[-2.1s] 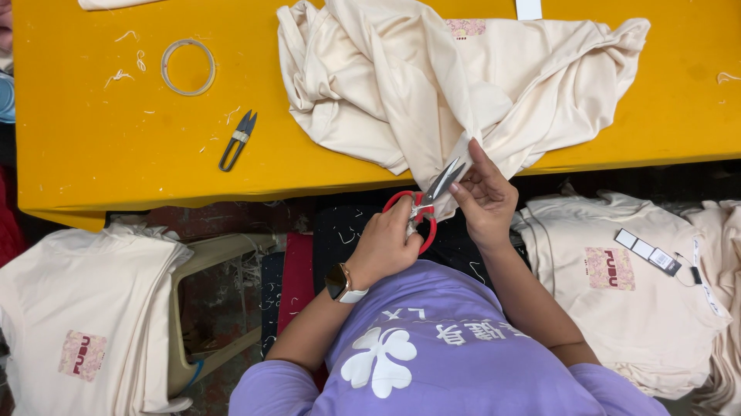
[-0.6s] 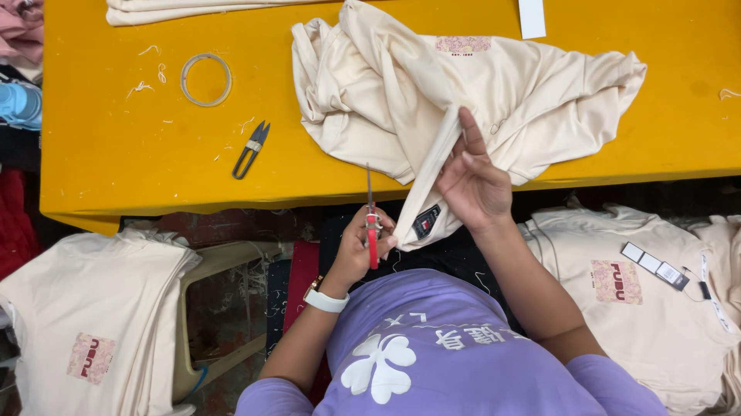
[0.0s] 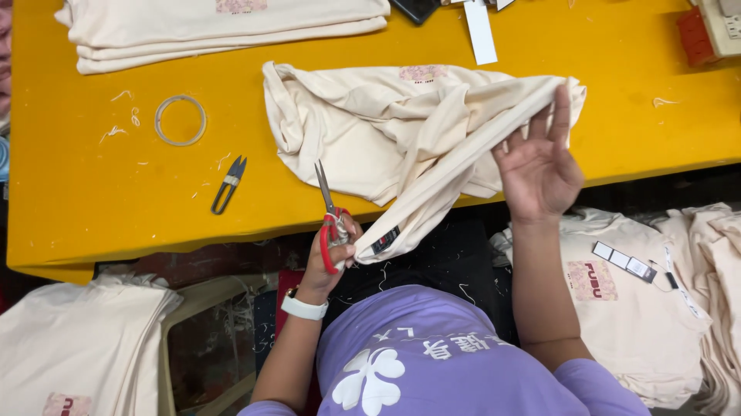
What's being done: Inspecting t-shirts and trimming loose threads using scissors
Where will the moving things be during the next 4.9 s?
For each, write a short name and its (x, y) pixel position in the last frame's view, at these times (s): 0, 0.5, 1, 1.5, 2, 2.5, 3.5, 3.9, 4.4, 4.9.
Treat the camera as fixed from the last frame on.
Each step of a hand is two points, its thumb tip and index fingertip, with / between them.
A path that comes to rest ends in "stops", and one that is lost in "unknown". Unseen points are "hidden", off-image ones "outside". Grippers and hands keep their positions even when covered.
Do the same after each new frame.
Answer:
red-handled scissors: (332, 217) (347, 222) (433, 192) (418, 225) (430, 222) (431, 224) (439, 221) stops
left hand: (354, 249)/(353, 231) (360, 237)/(355, 221) (446, 210)/(433, 188) (410, 255)/(406, 235) (418, 250)/(418, 227) (417, 253)/(419, 232) (425, 254)/(428, 234) stops
right hand: (561, 146)/(565, 90) (485, 155)/(499, 117) (468, 194)/(495, 143) (461, 194)/(495, 147) (460, 199)/(496, 154) (465, 198)/(495, 161) (465, 206)/(491, 168) (464, 207)/(489, 168) (467, 202)/(488, 168) (472, 200)/(490, 168)

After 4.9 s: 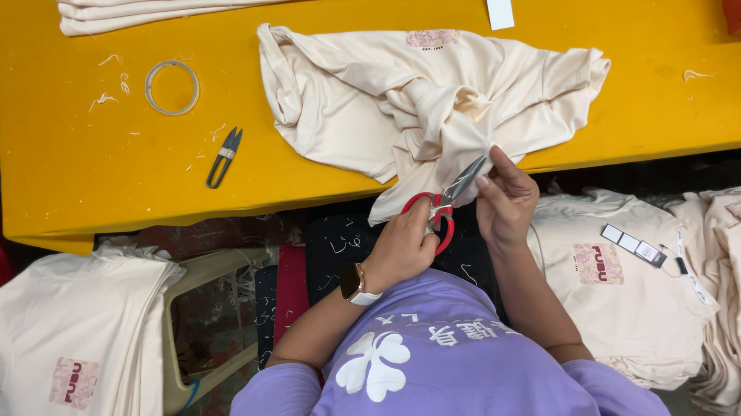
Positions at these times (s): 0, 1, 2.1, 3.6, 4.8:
red-handled scissors: (443, 202) (408, 191) (415, 204) (434, 194) (439, 187)
left hand: (430, 236)/(433, 215) (431, 209)/(418, 194) (405, 235)/(404, 215) (419, 229)/(422, 207) (427, 223)/(428, 200)
right hand: (479, 183)/(500, 149) (461, 188)/(466, 138) (440, 178)/(474, 130) (456, 180)/(483, 135) (451, 185)/(486, 137)

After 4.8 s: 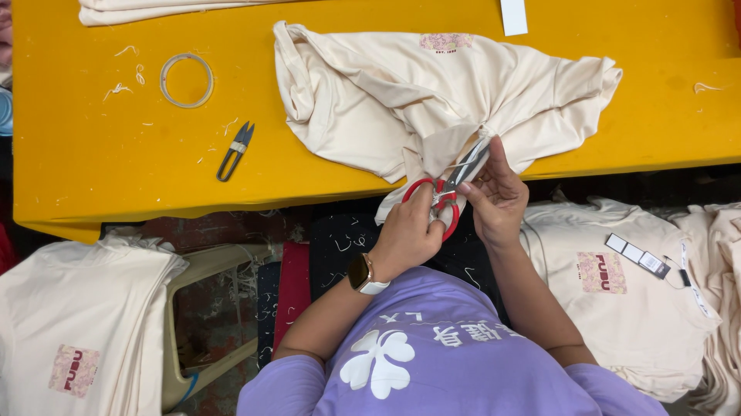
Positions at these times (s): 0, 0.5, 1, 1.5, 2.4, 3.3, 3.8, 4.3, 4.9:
red-handled scissors: (447, 188) (447, 188) (446, 186) (418, 168) (446, 187) (407, 84) (142, 109) (238, 124) (346, 171)
cream FUBU t-shirt: (443, 104) (445, 105) (444, 105) (444, 103) (441, 104) (448, 113) (425, 117) (468, 65) (462, 80)
left hand: (434, 223)/(435, 200) (435, 224)/(436, 203) (436, 221)/(435, 192) (425, 202)/(426, 168) (431, 223)/(434, 195) (399, 106)/(393, 85) (196, 120)/(172, 116) (280, 130)/(266, 103) (379, 183)/(371, 177)
right hand: (460, 186)/(497, 140) (457, 189)/(492, 144) (453, 193)/(485, 150) (456, 192)/(487, 149) (455, 194)/(482, 159) (490, 163)/(519, 137) (413, 217)/(417, 194) unknown

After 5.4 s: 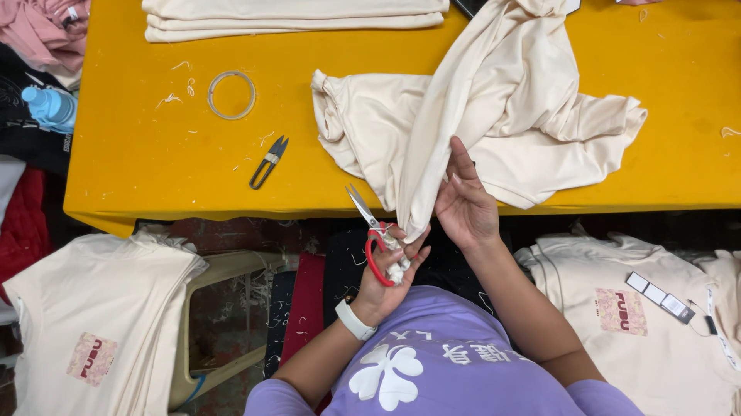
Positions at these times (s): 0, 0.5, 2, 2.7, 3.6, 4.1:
red-handled scissors: (377, 229) (366, 236) (415, 232) (386, 247) (410, 242) (431, 238)
cream FUBU t-shirt: (480, 116) (476, 121) (473, 136) (465, 148) (469, 147) (470, 144)
left hand: (402, 250)/(401, 238) (384, 259)/(387, 248) (424, 255)/(421, 230) (394, 270)/(387, 258) (421, 257)/(411, 243) (434, 264)/(431, 237)
right hand: (453, 179)/(455, 140) (460, 179)/(460, 141) (511, 162)/(511, 132) (566, 136)/(566, 105) (487, 199)/(502, 171) (485, 208)/(507, 179)

